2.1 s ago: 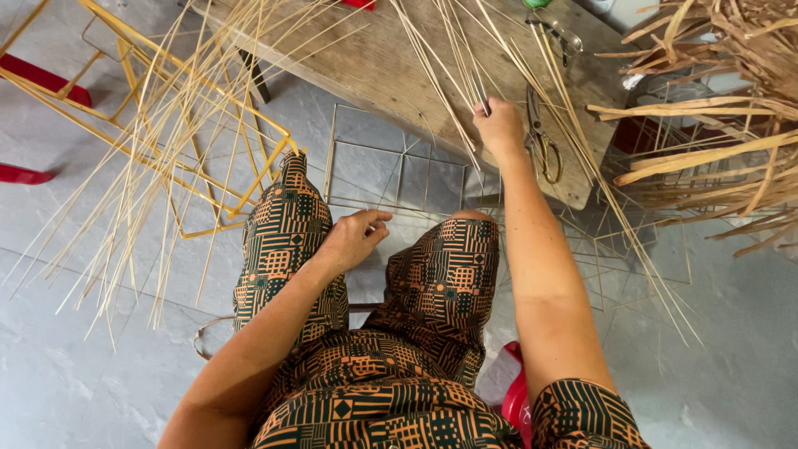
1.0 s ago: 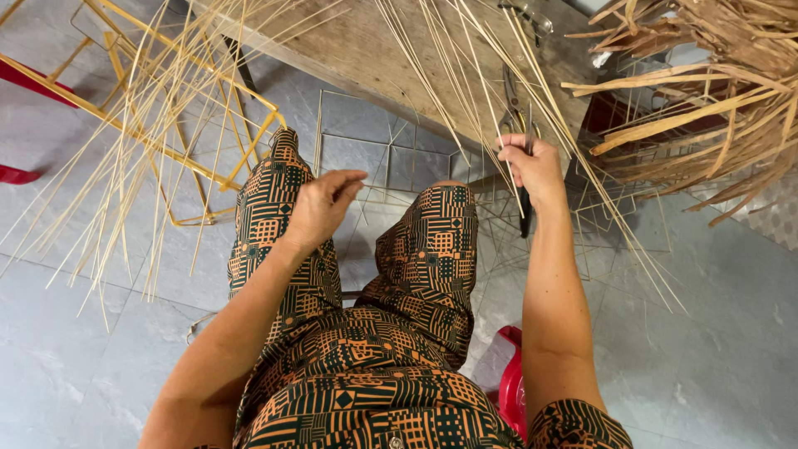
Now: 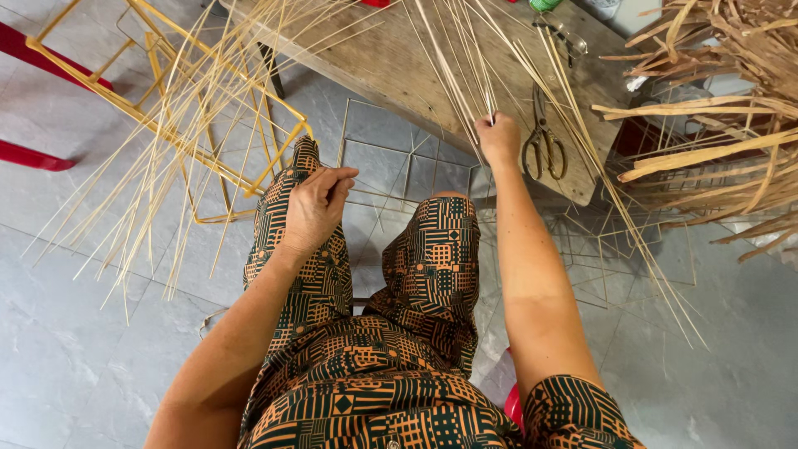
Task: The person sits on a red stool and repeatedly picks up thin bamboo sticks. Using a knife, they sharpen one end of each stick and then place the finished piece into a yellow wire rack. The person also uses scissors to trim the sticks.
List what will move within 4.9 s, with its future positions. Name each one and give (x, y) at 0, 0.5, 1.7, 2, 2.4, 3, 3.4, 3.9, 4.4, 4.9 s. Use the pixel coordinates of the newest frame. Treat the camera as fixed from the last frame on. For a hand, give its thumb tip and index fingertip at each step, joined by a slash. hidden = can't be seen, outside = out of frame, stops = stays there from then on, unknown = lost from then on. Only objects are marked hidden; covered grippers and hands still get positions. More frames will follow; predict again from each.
black-handled knife: (491, 117) (521, 148) (512, 199) (511, 197) (514, 199) (536, 270) (555, 314) (475, 316) (462, 307) (455, 296)
bundle of thin bamboo strips: (181, 112) (181, 112) (181, 112) (196, 65) (190, 77) (138, 169) stops
thin bamboo stick: (446, 69) (473, 75) (457, 82) (461, 86) (461, 87) (409, 122) (511, 236) (467, 240) (456, 237) (457, 221)
left hand: (349, 180)/(353, 171) (351, 177)/(354, 168) (280, 77)/outside (226, 33)/(219, 24) (243, 47)/(206, 17) (483, 249)/(512, 231) (491, 251)/(515, 222) (454, 253)/(469, 219) (446, 252)/(460, 221) (433, 239)/(450, 209)
right hand: (481, 120)/(485, 125) (501, 126)/(500, 117) (491, 180)/(491, 163) (491, 183)/(491, 165) (494, 182)/(493, 165) (508, 257)/(511, 242) (609, 313)/(565, 233) (504, 296)/(495, 222) (489, 290)/(481, 220) (477, 275)/(471, 213)

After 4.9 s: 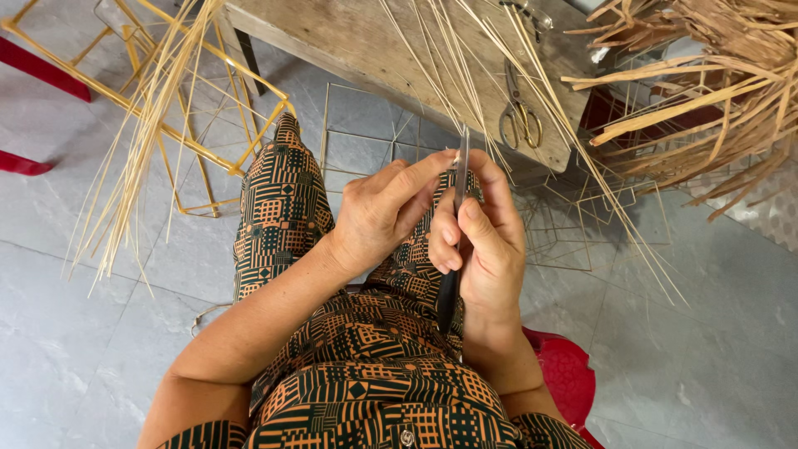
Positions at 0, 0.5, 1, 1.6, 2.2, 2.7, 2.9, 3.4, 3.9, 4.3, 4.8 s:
black-handled knife: (455, 231) (436, 220) (435, 219) (416, 212) (414, 214) (395, 231) (394, 237) (421, 234) (470, 157) (491, 80) (442, 85)
thin bamboo stick: (451, 162) (429, 157) (427, 153) (407, 146) (400, 136) (360, 127) (341, 131) (369, 115) (439, 71) (467, 52) hidden
left hand: (429, 189)/(445, 151) (417, 178)/(422, 147) (410, 170)/(419, 147) (406, 162)/(395, 144) (387, 154)/(377, 106) (367, 74)/(356, 82) (309, 35)/(302, 55) (380, 216)/(399, 198) (415, 216)/(445, 199) (342, 160)/(351, 146) (346, 147)/(351, 138)
right hand: (474, 204)/(464, 154) (456, 191)/(441, 149) (457, 184)/(436, 152) (429, 177)/(417, 144) (414, 172)/(406, 143) (374, 185)/(368, 168) (372, 193)/(366, 180) (412, 183)/(401, 192) (445, 141)/(437, 122) (482, 80)/(490, 76) (436, 89)/(446, 88)

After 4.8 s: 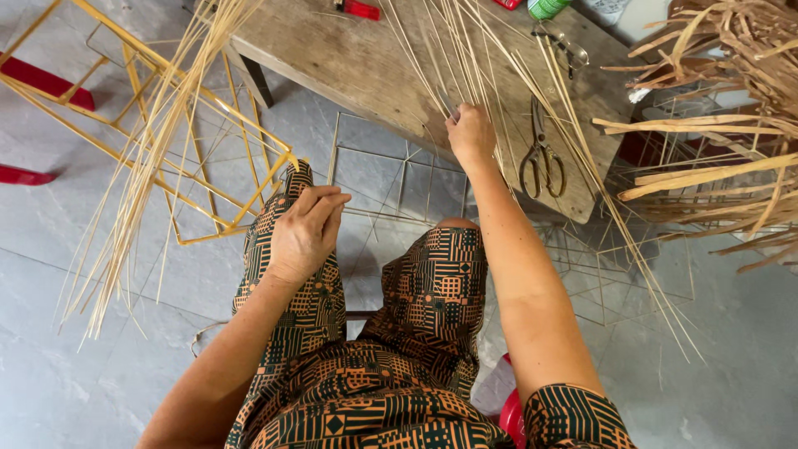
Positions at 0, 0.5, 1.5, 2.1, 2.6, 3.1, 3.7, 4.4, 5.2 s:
black-handled knife: (454, 117) (473, 103) (413, 278) (432, 372) (418, 366) (416, 366) (416, 363) (418, 347) (405, 331)
thin bamboo stick: (421, 69) (447, 63) (412, 321) (402, 276) (404, 281) (403, 280) (411, 270) (408, 262) (409, 244)
left hand: (341, 207)/(346, 198) (337, 207)/(341, 203) (400, 314)/(426, 305) (408, 294)/(414, 259) (403, 297)/(405, 268) (400, 291)/(403, 264) (399, 285)/(406, 260) (392, 283)/(402, 259) (375, 272)/(372, 248)
right hand: (447, 121)/(458, 120) (463, 108)/(464, 106) (408, 231)/(381, 221) (460, 350)/(441, 264) (439, 342)/(424, 270) (435, 341)/(421, 270) (438, 336)/(423, 276) (433, 309)/(418, 262) (408, 287)/(396, 257)

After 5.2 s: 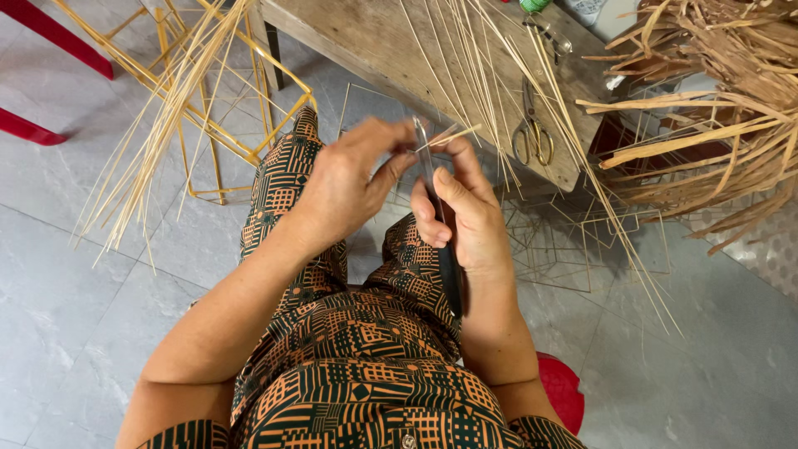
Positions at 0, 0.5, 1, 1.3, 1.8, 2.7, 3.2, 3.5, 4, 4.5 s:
black-handled knife: (438, 215) (420, 221) (403, 228) (411, 227) (452, 200) (461, 98) (469, 96) (494, 161) (467, 231) (508, 255)
thin bamboo stick: (443, 140) (413, 129) (360, 123) (370, 94) (424, 82) (463, 50) hidden hidden hidden hidden
thin bamboo stick: hidden hidden hidden hidden hidden (425, 46) (438, 40) (455, 70) (417, 115) (485, 181)
left hand: (413, 159)/(414, 130) (423, 128)/(415, 118) (328, 9)/(330, 18) (363, 126)/(359, 133) (426, 241)/(460, 228) (362, 170)/(375, 156) (357, 166)/(370, 154) (367, 171)/(384, 151) (445, 254)/(475, 245) (478, 184)/(500, 160)
right hand: (444, 169)/(432, 147) (407, 166)/(403, 149) (387, 193)/(383, 187) (404, 187)/(392, 187) (433, 170)/(421, 153) (455, 102)/(467, 95) (464, 97)/(467, 93) (471, 136)/(468, 131) (451, 204)/(444, 202) (539, 232)/(523, 173)

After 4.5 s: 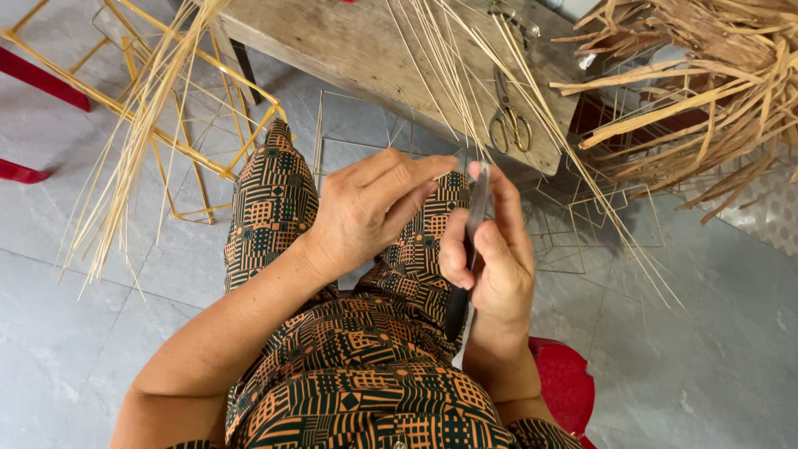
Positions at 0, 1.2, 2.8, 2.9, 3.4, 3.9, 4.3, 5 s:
black-handled knife: (469, 249) (422, 238) (409, 231) (403, 234) (393, 233) (396, 243) (440, 213) (508, 95)
thin bamboo stick: (439, 178) (416, 164) (406, 129) (399, 113) (365, 127) (304, 46) (404, 112) (470, 63)
left hand: (433, 182)/(447, 156) (403, 181)/(409, 152) (409, 134)/(402, 122) (402, 108)/(393, 103) (363, 32)/(366, 45) (241, 38)/(241, 20) (423, 263)/(454, 251) (345, 180)/(357, 168)
right hand: (493, 224)/(478, 167) (440, 208)/(426, 159) (399, 181)/(394, 166) (387, 185)/(380, 171) (376, 193)/(369, 183) (381, 206)/(369, 207) (424, 178)/(404, 165) (488, 101)/(498, 91)

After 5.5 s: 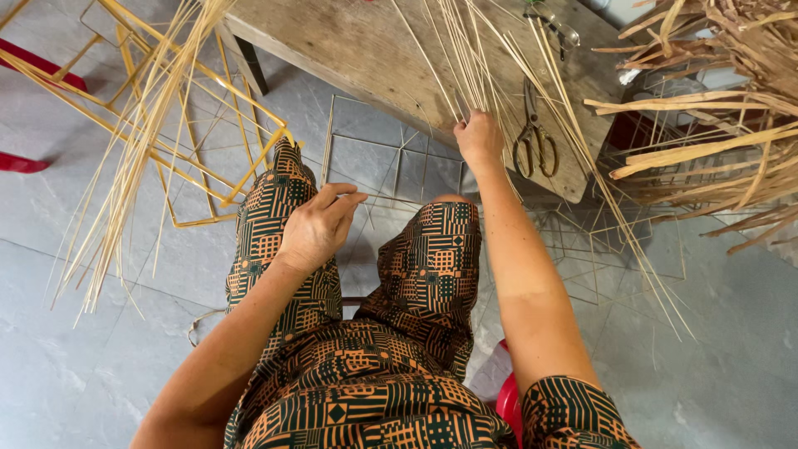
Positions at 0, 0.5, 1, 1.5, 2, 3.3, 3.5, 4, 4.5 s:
black-handled knife: (474, 125) (469, 183) (419, 252) (414, 277) (415, 303) (400, 302) (398, 299) (402, 283) (402, 289)
thin bamboo stick: (426, 62) (410, 113) (356, 186) (384, 325) (351, 364) (324, 393) (324, 401) (340, 364) (334, 357)
left hand: (350, 209)/(361, 198) (359, 221)/(375, 204) (402, 273)/(420, 262) (401, 242)/(402, 229) (396, 257)/(395, 240) (384, 253)/(384, 239) (382, 253)/(385, 236) (385, 253)/(391, 234) (384, 238)/(379, 234)
right hand: (461, 124)/(471, 125) (441, 155)/(438, 145) (402, 218)/(399, 208) (433, 243)/(391, 234) (437, 304)/(420, 223) (415, 300)/(407, 234) (410, 298)/(405, 231) (417, 278)/(416, 220) (424, 277)/(406, 223)

